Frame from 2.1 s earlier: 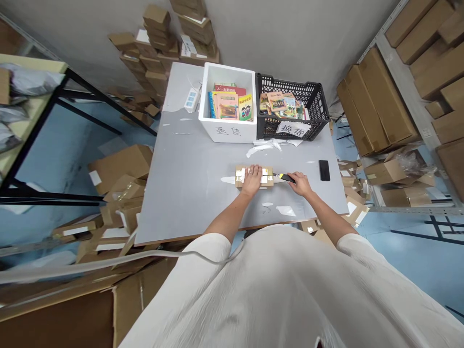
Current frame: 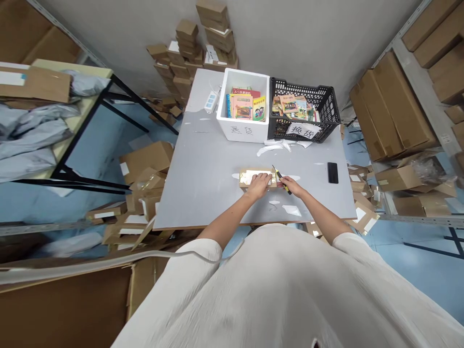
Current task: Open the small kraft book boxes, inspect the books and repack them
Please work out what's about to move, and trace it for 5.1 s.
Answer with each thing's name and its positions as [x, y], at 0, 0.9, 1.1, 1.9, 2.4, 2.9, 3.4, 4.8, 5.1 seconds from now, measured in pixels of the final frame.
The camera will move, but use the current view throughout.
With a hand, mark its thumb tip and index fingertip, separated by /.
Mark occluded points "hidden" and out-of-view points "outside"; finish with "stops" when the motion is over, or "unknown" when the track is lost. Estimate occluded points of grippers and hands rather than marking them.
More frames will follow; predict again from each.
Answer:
small kraft cardboard box: [258, 179] [258, 179] [257, 180] [258, 179] [258, 179] [258, 178] [257, 179] [272, 181] [272, 179]
black and yellow utility knife: [282, 180] [284, 174] [283, 176] [292, 178] [286, 183] [287, 182] [296, 175] [291, 179] [294, 184]
left hand: [266, 187]/[273, 176] [265, 189]/[273, 178] [265, 189]/[272, 178] [267, 180]/[270, 168] [265, 177]/[268, 169] [265, 176]/[268, 168] [265, 178]/[267, 169] [257, 179]/[252, 168] [260, 189]/[254, 175]
right hand: [279, 177]/[280, 180] [285, 175]/[283, 176] [286, 176]/[283, 177] [290, 179]/[290, 180] [287, 186]/[283, 180] [287, 185]/[284, 178] [298, 181]/[297, 175] [288, 175]/[291, 175] [290, 180]/[294, 181]

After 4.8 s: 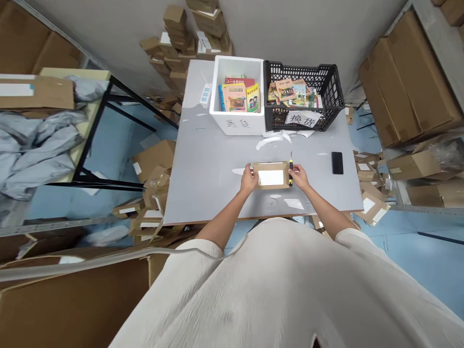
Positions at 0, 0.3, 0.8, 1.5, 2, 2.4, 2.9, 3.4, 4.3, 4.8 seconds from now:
black and yellow utility knife: [291, 172] [294, 177] [295, 173] [291, 161] [272, 169] [272, 168] [270, 167] [272, 168] [301, 168] [309, 171]
left hand: [257, 174]/[251, 162] [261, 183]/[254, 169] [261, 176]/[252, 169] [258, 179]/[263, 174] [259, 185]/[265, 174] [259, 185]/[265, 174] [259, 186]/[266, 174] [260, 183]/[265, 173] [262, 179]/[265, 171] [274, 179]/[277, 171]
right hand: [288, 168]/[291, 168] [290, 173]/[294, 174] [291, 169]/[295, 169] [292, 163]/[290, 162] [272, 170]/[270, 169] [271, 169]/[270, 168] [270, 169]/[270, 170] [273, 169]/[272, 170] [302, 170]/[300, 171] [311, 172]/[308, 174]

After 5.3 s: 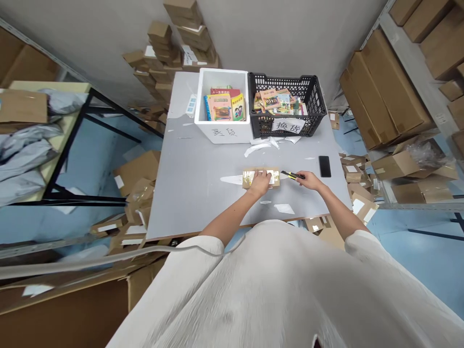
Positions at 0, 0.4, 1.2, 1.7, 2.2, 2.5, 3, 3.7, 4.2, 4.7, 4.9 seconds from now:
small kraft cardboard box: [261, 179] [260, 179] [261, 178] [261, 178] [261, 177] [261, 177] [261, 178] [259, 170] [275, 162] [281, 159] [283, 159]
black and yellow utility knife: [294, 175] [287, 173] [296, 182] [291, 180] [289, 179] [291, 177] [284, 169] [273, 171] [286, 169] [297, 178] [301, 176]
left hand: [270, 184]/[270, 177] [269, 186]/[271, 179] [269, 184]/[271, 174] [264, 177]/[267, 167] [264, 178]/[268, 166] [263, 180]/[268, 167] [263, 182]/[264, 172] [259, 183]/[262, 176] [275, 180]/[277, 169] [289, 174]/[283, 164] [289, 174]/[282, 162]
right hand: [294, 180]/[294, 179] [290, 173]/[287, 174] [292, 183]/[297, 185] [291, 182]/[288, 178] [289, 182]/[286, 176] [293, 179]/[291, 173] [284, 173]/[283, 168] [273, 174]/[273, 170] [284, 172]/[286, 170] [293, 172]/[295, 173] [297, 170]/[298, 172]

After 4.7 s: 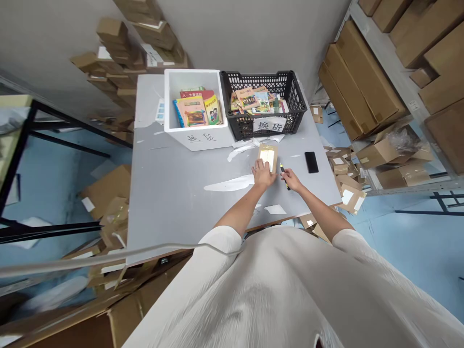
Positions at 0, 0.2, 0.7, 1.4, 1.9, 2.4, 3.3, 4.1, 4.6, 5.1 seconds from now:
small kraft cardboard box: [267, 159] [269, 159] [256, 176] [235, 185] stops
black and yellow utility knife: [285, 177] [289, 174] [273, 175] [263, 181] [264, 176] [264, 181] [265, 185] [264, 183] [265, 182] [266, 178]
left hand: [276, 174]/[269, 165] [276, 175]/[268, 162] [248, 193]/[253, 173] [245, 192]/[249, 183] [245, 193]/[250, 183] [245, 194]/[249, 183] [240, 186]/[244, 170] stops
right hand: [280, 172]/[282, 172] [284, 169]/[286, 170] [269, 169]/[271, 170] [264, 178]/[265, 181] [267, 177]/[267, 177] [267, 181]/[267, 183] [268, 186]/[264, 181] [268, 186]/[265, 179] [269, 185]/[266, 178] [272, 182]/[270, 175]

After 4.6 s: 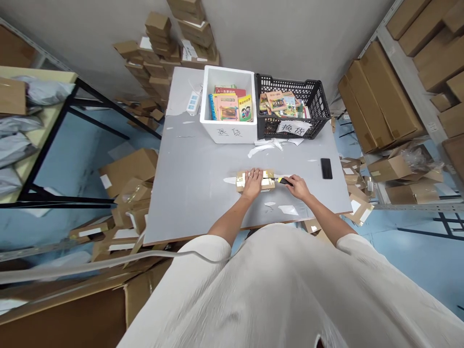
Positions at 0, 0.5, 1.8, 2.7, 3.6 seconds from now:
black and yellow utility knife: [284, 181] [286, 178] [301, 180] [305, 181] [305, 181]
left hand: [259, 183]/[263, 170] [259, 183]/[262, 170] [245, 190]/[244, 181] [245, 188]/[242, 176] [244, 191]/[247, 183]
right hand: [286, 185]/[283, 178] [289, 183]/[287, 176] [294, 180]/[295, 176] [271, 172]/[269, 169] [273, 170]/[271, 172]

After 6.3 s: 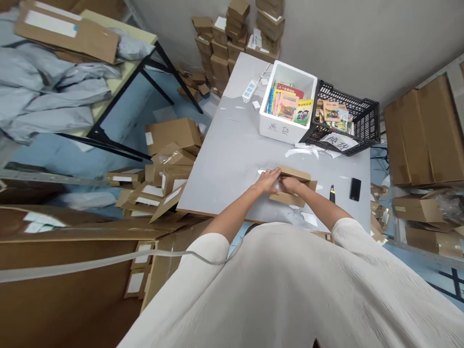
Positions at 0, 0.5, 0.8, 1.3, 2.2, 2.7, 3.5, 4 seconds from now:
small kraft cardboard box: [291, 187] [290, 187] [291, 187] [291, 186] [290, 186] [288, 185] [289, 176] [277, 159]
pink wrapped book pack: [283, 187] [284, 186] [284, 186] [285, 185] [320, 181] [319, 184] stops
left hand: [279, 194]/[283, 170] [279, 195]/[282, 171] [279, 195]/[282, 171] [278, 194]/[282, 171] [277, 194]/[279, 170] [277, 194]/[279, 170] [274, 187]/[276, 187] [262, 171]/[265, 171]
right hand: [281, 188]/[279, 184] [282, 189]/[279, 191] [281, 190]/[279, 191] [288, 187]/[287, 188] [321, 185]/[325, 187] [316, 190]/[315, 190] [302, 192]/[301, 184] [291, 177]/[290, 168]

